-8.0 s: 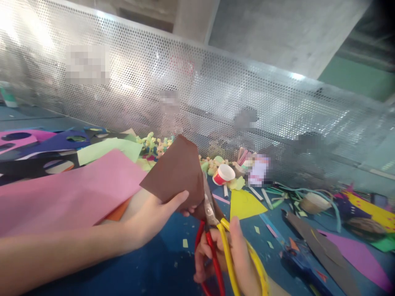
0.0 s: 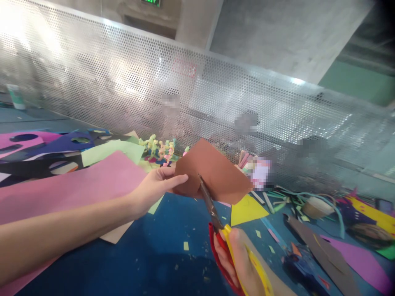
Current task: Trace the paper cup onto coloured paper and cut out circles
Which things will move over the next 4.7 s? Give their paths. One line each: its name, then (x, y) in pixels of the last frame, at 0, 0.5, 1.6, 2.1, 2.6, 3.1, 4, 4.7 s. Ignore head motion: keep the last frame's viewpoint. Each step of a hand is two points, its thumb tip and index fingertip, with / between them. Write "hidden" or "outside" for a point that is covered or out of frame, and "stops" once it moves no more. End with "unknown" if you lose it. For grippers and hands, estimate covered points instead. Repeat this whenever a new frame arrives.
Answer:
brown paper sheet: (210, 171) (210, 174) (216, 181) (219, 183) (220, 186) (216, 189) (212, 197) (217, 199)
left hand: (189, 176)/(194, 175) (194, 186)/(199, 186) (199, 193)/(202, 202) (198, 190)/(203, 196) (196, 187)/(201, 194) (190, 180)/(180, 185) (193, 195)/(192, 200) (199, 191)/(185, 209)
right hand: (211, 244)/(205, 233) (231, 232)/(216, 266) (236, 236)/(215, 264) (231, 236)/(217, 261) (236, 236)/(220, 258) (229, 229)/(217, 263) (227, 230)/(218, 273) (237, 241)/(209, 270)

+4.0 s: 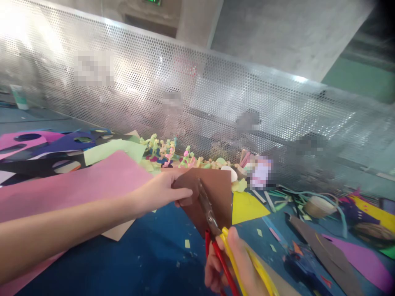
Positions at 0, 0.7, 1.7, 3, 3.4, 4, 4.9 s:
brown paper sheet: (214, 196) (219, 197) (221, 197) (215, 200) (209, 204) (198, 206) (199, 209)
left hand: (194, 193)/(194, 198) (200, 190)/(186, 207) (202, 190)/(191, 206) (197, 190)/(189, 202) (194, 191)/(189, 199) (196, 180)/(196, 186) (198, 187)/(193, 200)
right hand: (228, 228)/(219, 270) (239, 239)/(210, 267) (245, 237)/(216, 274) unknown

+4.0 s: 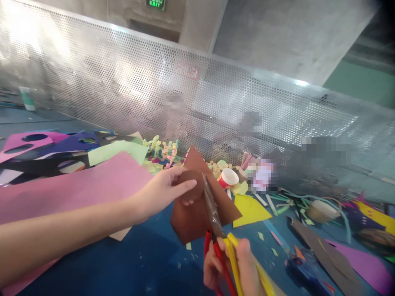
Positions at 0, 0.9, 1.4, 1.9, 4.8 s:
left hand: (199, 182)/(198, 188) (201, 189)/(196, 202) (203, 190)/(195, 205) (203, 188)/(199, 200) (203, 193)/(198, 203)

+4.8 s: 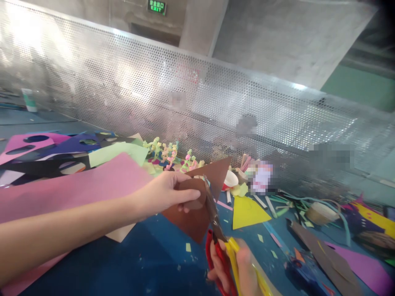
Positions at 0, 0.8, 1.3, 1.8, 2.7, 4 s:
brown paper sheet: (196, 212) (195, 211) (194, 207) (193, 205) (211, 199) (183, 231)
brown paper circle: hidden hidden hidden hidden (193, 197) (189, 207)
left hand: (203, 194)/(198, 205) (200, 193)/(196, 203) (197, 190)/(200, 198) (201, 184)/(190, 198) (202, 196)/(188, 209) (196, 211)/(199, 217)

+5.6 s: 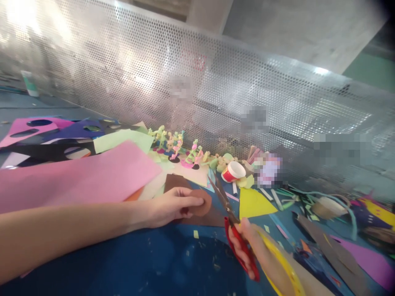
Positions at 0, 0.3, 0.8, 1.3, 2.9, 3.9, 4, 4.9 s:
scissors with red and yellow handles: (231, 215) (229, 219) (226, 221) (225, 222) (241, 205) (247, 198) (246, 198) (233, 212)
brown paper circle: (201, 202) (201, 201) (202, 202) (201, 203) (203, 202) (179, 170) (178, 173) hidden
left hand: (204, 201)/(198, 210) (205, 200)/(193, 212) (204, 201)/(193, 212) (205, 201)/(194, 211) (204, 202)/(202, 208) (182, 169)/(180, 165) (181, 172)/(178, 166) (222, 182)/(221, 180)
right hand: (237, 216)/(234, 246) (231, 224)/(235, 252) (224, 230)/(235, 255) (224, 235)/(233, 254) (246, 208)/(238, 235) (235, 205)/(243, 233) (235, 205)/(243, 233) (222, 219)/(231, 232)

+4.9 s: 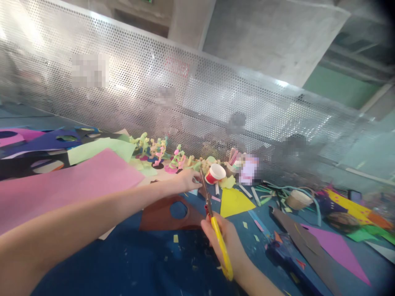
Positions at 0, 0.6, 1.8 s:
left hand: (203, 185)/(203, 183) (164, 211)/(176, 185) unknown
right hand: (200, 221)/(209, 232) (195, 230)/(205, 234) (205, 220)/(208, 243)

